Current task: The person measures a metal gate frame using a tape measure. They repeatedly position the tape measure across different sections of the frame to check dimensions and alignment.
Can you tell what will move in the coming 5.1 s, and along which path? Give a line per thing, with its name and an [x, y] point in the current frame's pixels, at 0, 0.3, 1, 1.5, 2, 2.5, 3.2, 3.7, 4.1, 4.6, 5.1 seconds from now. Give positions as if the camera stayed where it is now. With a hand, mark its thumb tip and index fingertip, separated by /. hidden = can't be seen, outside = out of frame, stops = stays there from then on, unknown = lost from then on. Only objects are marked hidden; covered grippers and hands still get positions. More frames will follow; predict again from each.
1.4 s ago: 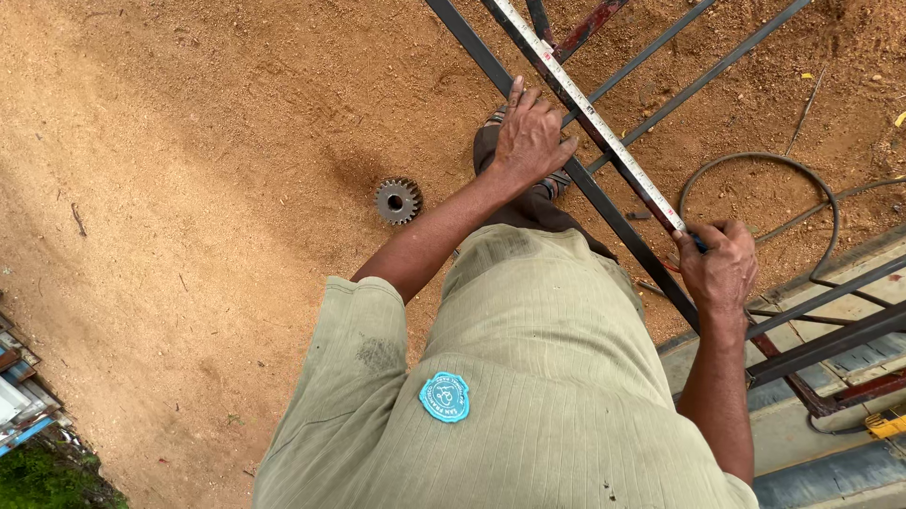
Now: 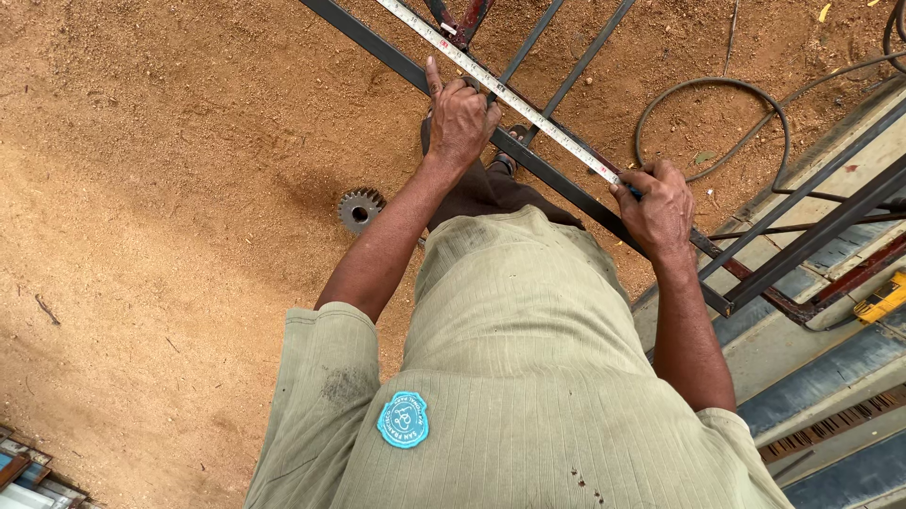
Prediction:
tape measure with blue case: [555, 133] [554, 134] [554, 130] [554, 136] [553, 136] [552, 137] [639, 144] [687, 220] [602, 203] [592, 194] [611, 196]
left hand: [493, 103]/[478, 115] [494, 105]/[481, 115] [500, 103]/[486, 108] [501, 108]/[485, 106] [504, 105]/[489, 105] [501, 105]/[488, 110] [619, 206]/[612, 139] [608, 209]/[626, 175] [538, 135]/[523, 119] [541, 131]/[530, 114] [561, 140]/[554, 127]
right hand: [610, 191]/[623, 178] [610, 192]/[623, 179] [614, 194]/[626, 183] [613, 198]/[623, 186] [608, 197]/[620, 186] [607, 200]/[619, 189] [629, 194]/[634, 185] [643, 196]/[620, 200] [660, 248]/[643, 247] [650, 242]/[640, 238] [647, 251]/[637, 252]

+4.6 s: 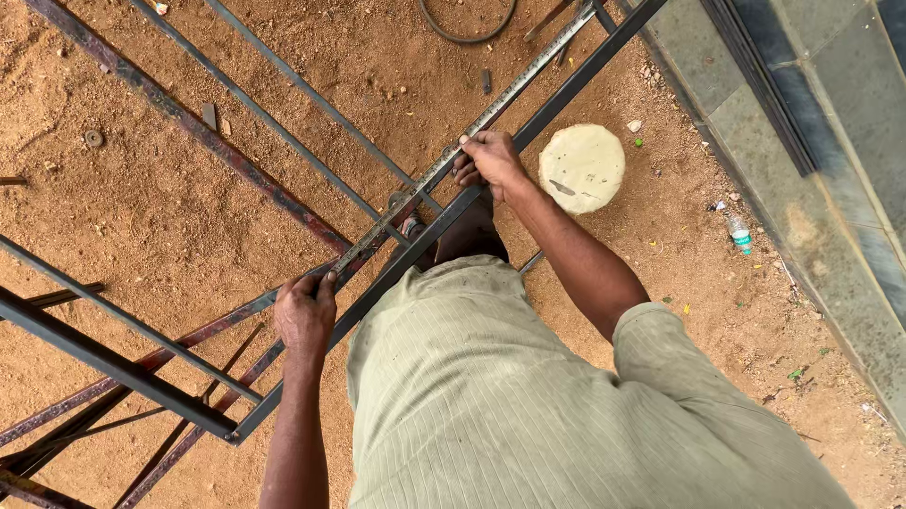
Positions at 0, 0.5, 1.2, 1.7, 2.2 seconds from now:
right hand: [465, 140]/[460, 149] [461, 164]/[465, 169] [427, 189]/[447, 186] [427, 192]/[444, 193] [425, 195]/[443, 195]

